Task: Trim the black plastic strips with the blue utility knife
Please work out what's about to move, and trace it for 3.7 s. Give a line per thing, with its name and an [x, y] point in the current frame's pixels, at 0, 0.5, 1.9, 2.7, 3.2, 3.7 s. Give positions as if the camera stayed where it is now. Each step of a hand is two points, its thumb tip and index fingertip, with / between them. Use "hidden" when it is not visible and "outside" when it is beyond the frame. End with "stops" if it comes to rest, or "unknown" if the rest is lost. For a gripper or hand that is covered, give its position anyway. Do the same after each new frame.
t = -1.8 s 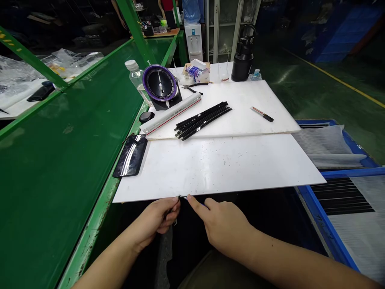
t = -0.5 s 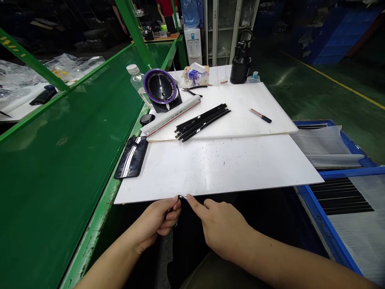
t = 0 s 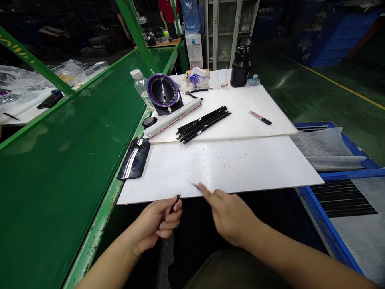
blue utility knife: [198, 188] [241, 149] [242, 163] stops
black plastic strip: [172, 210] [176, 219] [242, 152] [237, 140] [232, 128] [222, 128]
white model train shell with red stripe: [174, 118] [174, 118] [171, 112] [194, 113] [216, 133] [221, 133]
left hand: [180, 198]/[177, 209] [183, 201]/[193, 207] [154, 127]/[153, 119] [97, 123]/[106, 123] [144, 138]/[148, 132] [152, 139]/[155, 136]
right hand: [217, 205]/[201, 182] [248, 158]/[238, 142] [301, 143]/[294, 147] unknown

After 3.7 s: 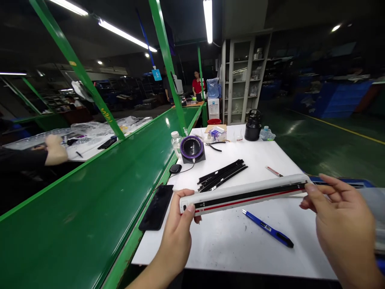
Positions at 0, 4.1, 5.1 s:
black plastic strip: [248, 195] [246, 226] [252, 233]
white model train shell with red stripe: [245, 193] [238, 225] [254, 225]
left hand: [193, 202]/[192, 195] [199, 233]/[185, 222] [209, 242]/[199, 221]
right hand: [307, 185]/[320, 179] [301, 214]/[301, 225] [291, 217]/[286, 213]

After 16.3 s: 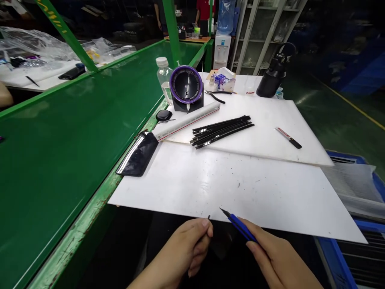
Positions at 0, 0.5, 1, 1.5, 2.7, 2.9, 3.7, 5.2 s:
blue utility knife: [242, 228] [217, 226] [210, 225] [213, 225] [209, 222] [209, 222] [216, 231] [205, 218]
black plastic strip: [208, 220] [203, 232] [199, 247] [193, 259] [188, 274] [189, 274] [188, 274] [194, 264]
right hand: [248, 242]/[233, 218] [243, 244]/[222, 219] [247, 254]/[221, 220] [243, 246]/[224, 218] [248, 258]/[224, 218] [249, 258]/[223, 218] [245, 266]/[220, 223] [247, 254]/[222, 219]

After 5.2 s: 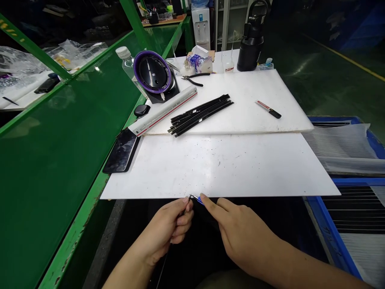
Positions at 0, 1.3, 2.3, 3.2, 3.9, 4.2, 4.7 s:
blue utility knife: [200, 201] [200, 200] [199, 201] [200, 199] [210, 207] [205, 197] [255, 149]
black plastic strip: [174, 237] [172, 241] [168, 244] hidden [160, 256] [169, 226] [167, 236]
right hand: [225, 222]/[201, 197] [226, 226]/[202, 198] [222, 222]/[200, 197] [224, 220]/[201, 196] [225, 230]/[201, 200] [223, 216]/[204, 191] [257, 164]/[258, 138]

